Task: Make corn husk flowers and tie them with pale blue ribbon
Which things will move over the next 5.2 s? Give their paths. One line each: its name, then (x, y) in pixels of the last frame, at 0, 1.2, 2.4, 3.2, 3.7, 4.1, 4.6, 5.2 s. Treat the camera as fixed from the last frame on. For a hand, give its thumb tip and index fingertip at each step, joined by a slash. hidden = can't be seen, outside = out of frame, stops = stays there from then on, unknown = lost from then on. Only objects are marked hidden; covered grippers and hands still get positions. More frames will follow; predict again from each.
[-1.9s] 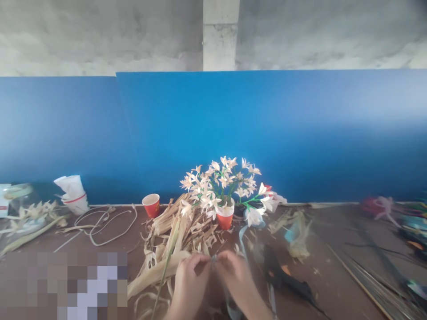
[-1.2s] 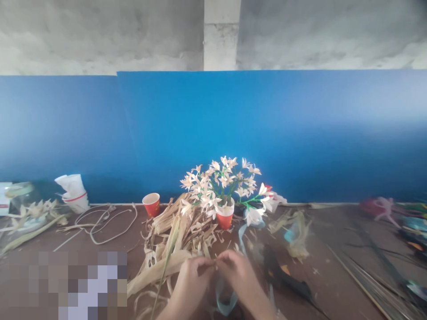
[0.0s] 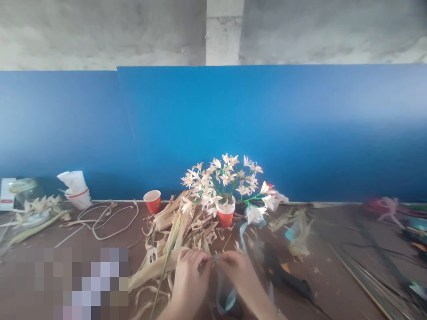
pale blue ribbon: (225, 300) (225, 299) (224, 297) (220, 286) (227, 281) (217, 284) stops
black hot glue gun: (284, 276) (284, 276) (284, 276) (284, 276) (277, 263) (236, 274) stops
left hand: (208, 259)/(212, 267) (217, 263)/(217, 274) (213, 265)/(219, 267) (212, 257)/(213, 258) (212, 255)/(212, 258) (212, 256)/(211, 260) (214, 258)/(214, 264) (214, 256)/(215, 268)
right hand: (216, 260)/(214, 267) (220, 262)/(216, 265) (220, 256)/(221, 265) (237, 256)/(232, 256) (292, 276)/(279, 257) (236, 276)/(235, 276) (238, 275)/(236, 278) (239, 275)/(238, 279)

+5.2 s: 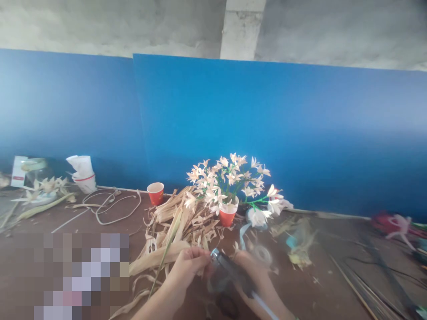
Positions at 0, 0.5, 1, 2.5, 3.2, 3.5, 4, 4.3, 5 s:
pale blue ribbon: (213, 281) (213, 281) (213, 282) (222, 283) (214, 253) (219, 262) (224, 250) (225, 256) (225, 259)
corn husk flower on a thin stem: (213, 254) (213, 255) (213, 254) (223, 259) (216, 266) (217, 271) (219, 273) stops
black hot glue gun: (236, 273) (236, 273) (235, 272) (278, 277) stops
left hand: (213, 254)/(213, 266) (213, 255)/(213, 266) (213, 255)/(214, 265) (215, 257)/(214, 262) (210, 251)/(211, 256) (207, 259)/(211, 262) (209, 262)/(215, 272) (213, 267)/(219, 277) (211, 265)/(222, 270)
right hand: (237, 276)/(235, 279) (240, 276)/(236, 280) (239, 274)/(235, 276) (243, 274)/(235, 256) (228, 265)/(216, 259) (225, 262)/(217, 262) (225, 248)/(222, 253) (226, 261)/(224, 266) (227, 267)/(229, 273)

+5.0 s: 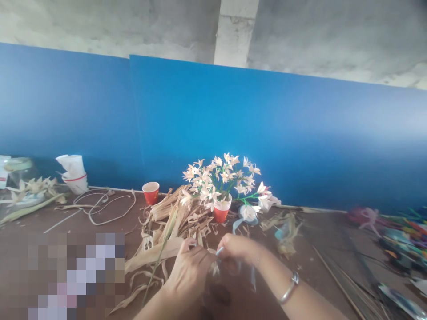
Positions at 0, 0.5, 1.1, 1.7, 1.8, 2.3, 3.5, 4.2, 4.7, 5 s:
pale blue ribbon: (220, 252) (209, 240) (212, 243) (208, 248) (209, 248) (207, 247) (212, 262) (217, 268) stops
corn husk flower on a thin stem: (216, 266) (210, 262) (214, 267) (204, 233) (204, 232) (201, 234) (203, 234) (214, 245) stops
left hand: (206, 258)/(217, 262) (199, 251)/(209, 251) (206, 253)/(214, 257) (199, 241)/(200, 240) (206, 242)/(207, 242) (207, 244)/(206, 255) (209, 247)/(205, 260) (215, 264)/(213, 272) (213, 267)/(209, 272) (217, 266)/(212, 270)
right hand: (221, 259)/(223, 265) (217, 249)/(210, 247) (215, 259)/(214, 261) (214, 245)/(216, 251) (212, 248)/(215, 253) (207, 249)/(208, 256) (214, 247)/(211, 250) (213, 253)/(218, 261) stops

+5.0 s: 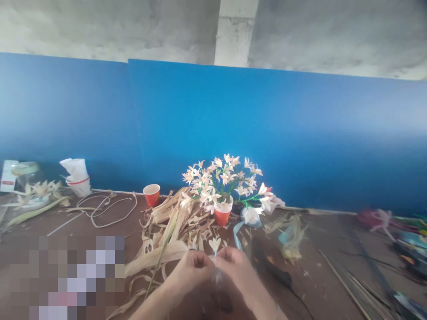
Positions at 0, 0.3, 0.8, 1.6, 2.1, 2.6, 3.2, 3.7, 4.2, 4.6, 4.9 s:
pale blue ribbon: (218, 274) (218, 274) (216, 276) (245, 252) (245, 252) (219, 276) (219, 264) (221, 265) (221, 263) (214, 255) (214, 254)
corn husk flower on a thin stem: (215, 247) (214, 246) (211, 247) (212, 248) (212, 248) (215, 246) (196, 231) (192, 229) (188, 230) (191, 232) (191, 236)
black-handled scissors: (220, 301) (220, 301) hidden hidden hidden hidden hidden hidden (243, 299) (231, 286) (229, 278)
left hand: (217, 271)/(212, 275) (218, 273)/(211, 274) (213, 271)/(206, 275) (219, 267)/(209, 275) (220, 268)/(210, 275) (221, 264)/(210, 276) (204, 245)/(196, 255) (202, 242)/(199, 251) (200, 239)/(197, 247) (203, 243)/(201, 250) (206, 246)/(203, 252)
right hand: (213, 258)/(220, 265) (214, 259)/(218, 264) (213, 259)/(215, 263) (212, 260)/(215, 265) (211, 258)/(213, 265) (213, 257)/(218, 263) (216, 294)/(211, 292) (218, 290)/(209, 287) (247, 318)/(232, 284) (226, 297)/(217, 272) (226, 287)/(219, 267)

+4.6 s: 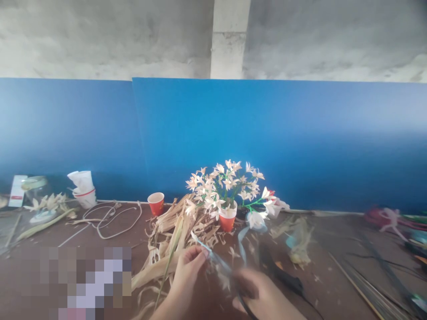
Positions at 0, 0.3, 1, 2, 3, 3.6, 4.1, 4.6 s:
pale blue ribbon: (222, 262) (221, 261) (222, 262) (221, 267) (227, 276) (216, 257) (230, 261) (227, 258)
corn husk flower on a thin stem: (197, 239) (197, 243) (202, 245) (201, 248) (223, 276) (207, 259) (215, 268) (212, 270)
black-handled scissors: (240, 293) (238, 285) (236, 280) (236, 281) (248, 277) (240, 286) (232, 294) (227, 291)
left hand: (209, 250)/(208, 258) (212, 253)/(210, 260) (217, 260)/(212, 268) (217, 264)/(213, 270) (208, 274)/(218, 248) (203, 249)/(201, 250) (217, 262)/(212, 266) (213, 261)/(208, 259)
right hand: (236, 306)/(226, 280) (236, 295)/(227, 275) (233, 292)/(227, 277) (239, 296)/(232, 284) (268, 288)/(246, 272) unknown

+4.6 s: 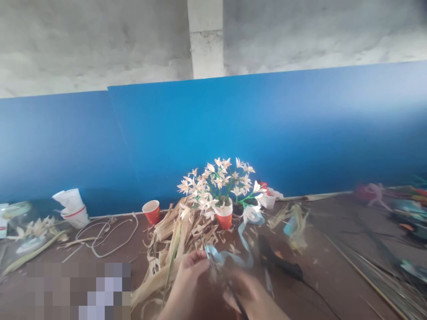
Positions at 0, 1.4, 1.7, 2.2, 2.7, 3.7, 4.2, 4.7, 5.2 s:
corn husk flower on a thin stem: (214, 271) (219, 279) (221, 281) (223, 284) (224, 287) (225, 290) (226, 293) (226, 295) (225, 298)
left hand: (213, 262)/(208, 261) (210, 260)/(205, 264) (212, 262)/(206, 267) (213, 264)/(207, 268) (214, 268)/(209, 271) (215, 269)/(211, 272) (217, 272)/(213, 275) (216, 274)/(212, 274) (216, 279)/(212, 277)
right hand: (222, 294)/(220, 283) (229, 296)/(223, 282) (228, 301)/(222, 281) (228, 300)/(221, 284) (230, 299)/(227, 289) (231, 300)/(225, 288) (232, 302)/(225, 288) (231, 301)/(229, 291) (228, 302)/(226, 291)

